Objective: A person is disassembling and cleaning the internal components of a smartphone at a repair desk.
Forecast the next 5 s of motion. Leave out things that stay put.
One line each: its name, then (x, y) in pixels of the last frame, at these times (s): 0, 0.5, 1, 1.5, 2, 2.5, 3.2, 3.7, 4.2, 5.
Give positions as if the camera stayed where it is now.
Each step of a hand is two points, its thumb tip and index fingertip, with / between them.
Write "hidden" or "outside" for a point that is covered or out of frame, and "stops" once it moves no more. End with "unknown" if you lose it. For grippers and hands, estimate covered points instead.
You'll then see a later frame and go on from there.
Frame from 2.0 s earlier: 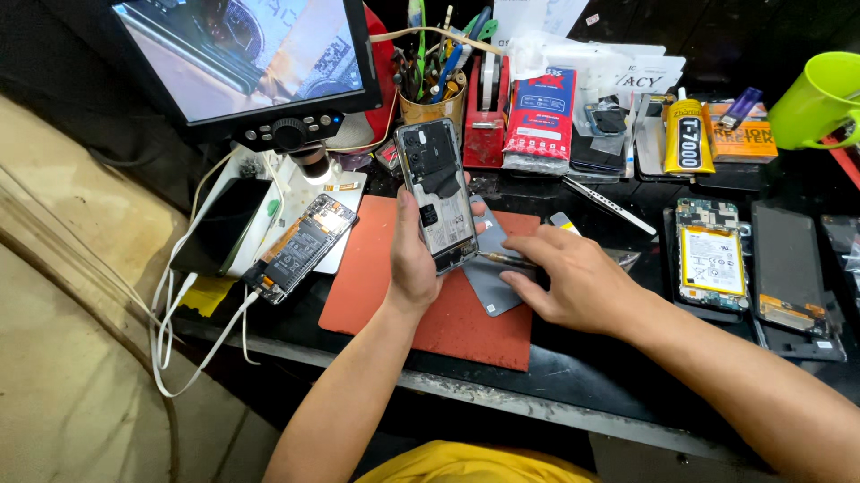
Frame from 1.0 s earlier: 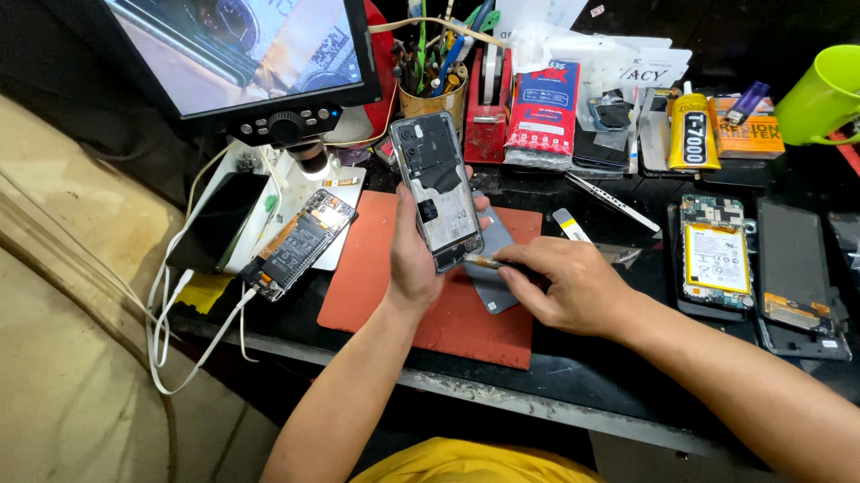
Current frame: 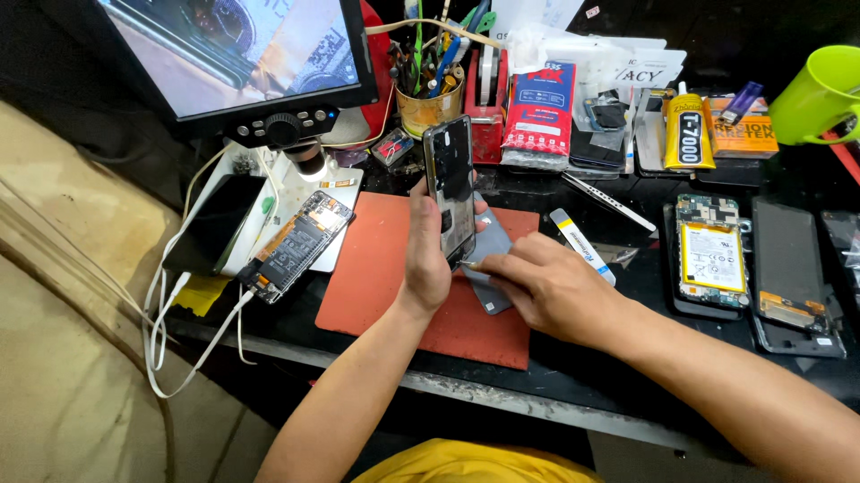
opened smartphone with exposed internals: (450, 190) (445, 192) (444, 194) (443, 196) (430, 196) (427, 193) (427, 194) (428, 193) (429, 195) (449, 190)
black-handled scraper knife: (489, 271) (488, 270) (487, 269) (492, 269) (499, 267) (517, 246) (511, 258) hidden hidden (490, 275)
left hand: (424, 201)/(448, 171) (417, 197)/(445, 170) (416, 195)/(444, 168) (414, 196)/(443, 168) (397, 189)/(437, 163) (391, 187)/(432, 159) (392, 189)/(431, 161) (395, 188)/(434, 161) (397, 189)/(433, 163) (420, 197)/(445, 167)
right hand: (493, 278)/(481, 262) (497, 276)/(484, 251) (498, 275)/(487, 252) (496, 277)/(486, 254) (501, 273)/(491, 258) (520, 258)/(511, 232) (506, 262)/(498, 252) (507, 270)/(512, 268) (507, 257)/(511, 249) (495, 281)/(482, 277)

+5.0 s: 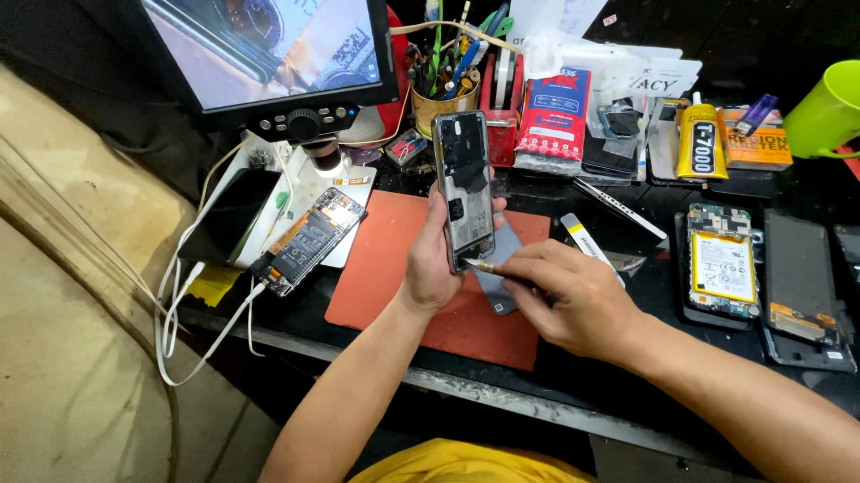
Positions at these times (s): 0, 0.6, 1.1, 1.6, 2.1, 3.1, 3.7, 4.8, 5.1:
left hand: (436, 195)/(461, 167) (452, 204)/(472, 172) (455, 207)/(474, 173) (452, 204)/(467, 171) (453, 204)/(468, 173) (447, 209)/(466, 177) (437, 197)/(463, 169) stops
right hand: (508, 280)/(495, 275) (506, 283)/(495, 275) (506, 286)/(497, 266) (511, 279)/(497, 252) (509, 278)/(497, 251) (504, 285)/(491, 260) (505, 282)/(491, 273) (506, 288)/(494, 262) (501, 293)/(491, 262)

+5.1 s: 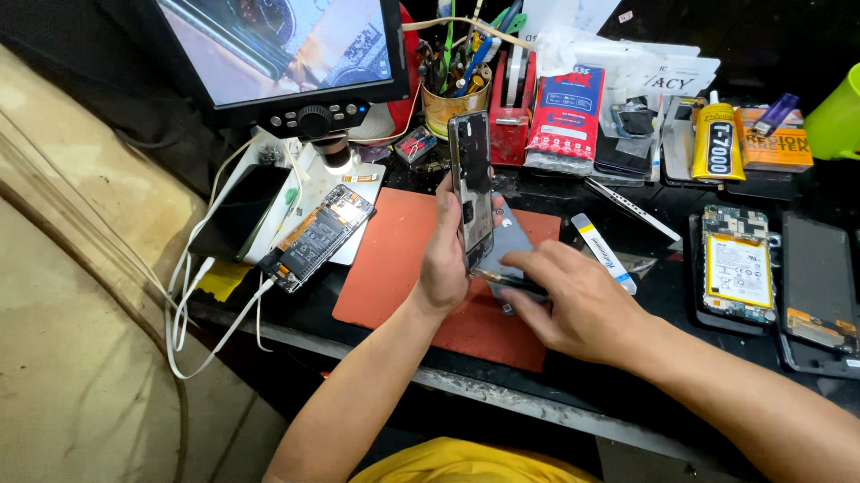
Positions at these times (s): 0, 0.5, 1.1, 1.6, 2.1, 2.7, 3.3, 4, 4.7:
opened smartphone with exposed internals: (472, 190) (470, 190) (439, 181) (438, 180) (449, 182) (482, 196) (515, 213) (523, 214) (522, 214)
black-handled scraper knife: (508, 280) (507, 280) (538, 242) hidden hidden hidden (569, 205) (567, 209) (572, 213)
left hand: (449, 200)/(466, 172) (447, 202)/(464, 173) (406, 183)/(439, 148) (406, 185)/(439, 150) (415, 184)/(452, 149) (442, 195)/(492, 164) (481, 216)/(520, 189) (497, 224)/(527, 198) (493, 222)/(528, 201)
right hand: (509, 292)/(498, 261) (504, 292)/(496, 262) (541, 252)/(529, 232) (535, 265)/(541, 263) (533, 279)/(537, 275) (584, 225)/(548, 180) (581, 209)/(572, 208) (582, 219)/(581, 185) (579, 219)/(574, 191)

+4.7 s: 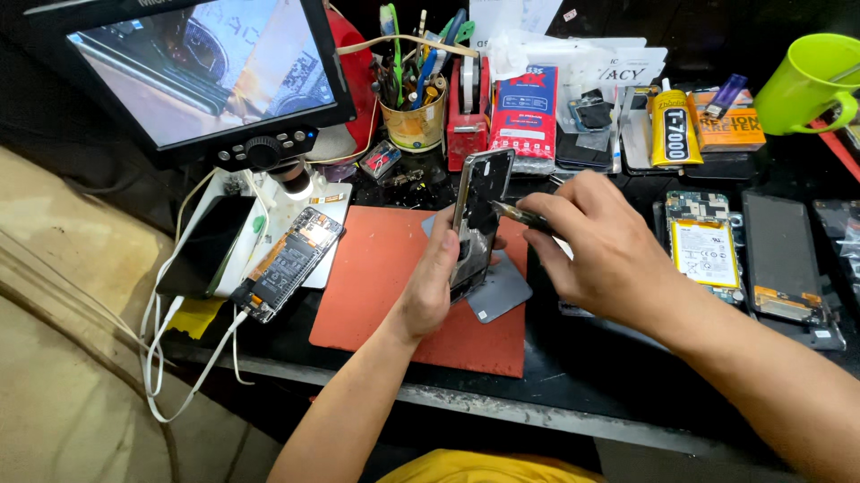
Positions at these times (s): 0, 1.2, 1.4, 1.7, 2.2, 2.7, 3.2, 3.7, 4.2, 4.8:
black-handled scraper knife: (525, 217) (535, 212) (537, 208) (536, 211) (541, 211) (543, 210) (539, 209) (539, 203) (546, 196) (543, 196)
left hand: (448, 235)/(485, 208) (430, 226)/(476, 199) (429, 225)/(473, 197) (432, 229)/(478, 205) (446, 231)/(488, 217) (443, 232)/(484, 209) (439, 232)/(481, 207) (426, 222)/(475, 196) (435, 228)/(485, 203) (453, 233)/(494, 221)
right hand: (534, 223)/(525, 197) (537, 215)/(530, 202) (541, 210)/(534, 198) (537, 216)/(534, 199) (547, 220)/(541, 186) (546, 219)/(539, 189) (535, 224)/(531, 188) (542, 207)/(533, 195) (552, 201)/(544, 187) (558, 210)/(558, 169)

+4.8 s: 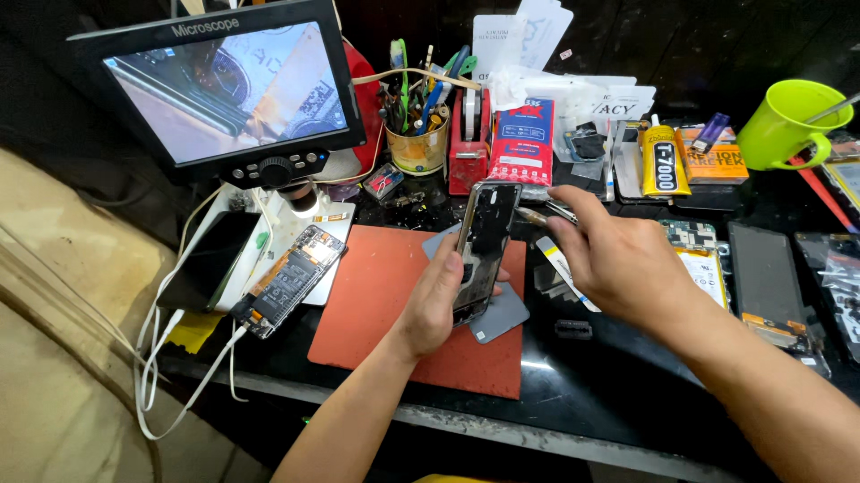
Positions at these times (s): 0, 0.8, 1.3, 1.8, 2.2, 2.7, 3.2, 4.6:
black-handled scraper knife: (542, 220) (543, 219) (546, 220) (551, 213) (561, 209) (556, 211) (557, 212) (550, 205)
left hand: (457, 253)/(495, 243) (448, 249)/(490, 236) (450, 249)/(490, 235) (436, 241)/(481, 218) (440, 248)/(488, 225) (460, 262)/(495, 250) (455, 259)/(494, 246) (442, 247)/(487, 221)
right hand: (556, 234)/(556, 196) (555, 228)/(552, 196) (548, 235)/(546, 205) (559, 222)/(553, 205) (566, 213)/(560, 200) (568, 220)/(563, 203) (568, 218)/(568, 191) (566, 213)/(557, 199)

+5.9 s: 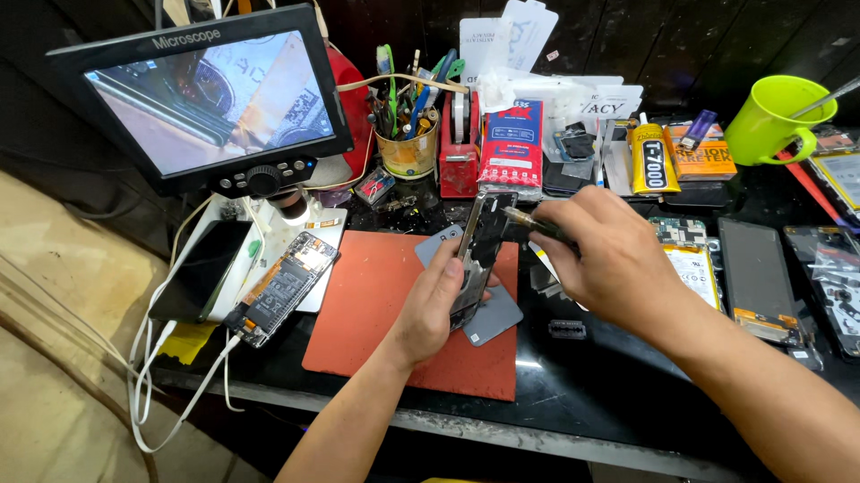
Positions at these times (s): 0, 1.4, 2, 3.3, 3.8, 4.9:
black-handled scraper knife: (539, 224) (534, 222) (524, 228) (531, 235) (523, 230) (530, 223)
left hand: (454, 265)/(486, 250) (442, 255)/(485, 244) (450, 263)/(484, 240) (460, 262)/(488, 240) (454, 259)/(482, 233) (448, 257)/(496, 242)
right hand: (535, 234)/(534, 210) (534, 229)/(529, 216) (532, 232)/(523, 223) (530, 246)/(529, 210) (524, 243)/(527, 214) (535, 231)/(528, 217)

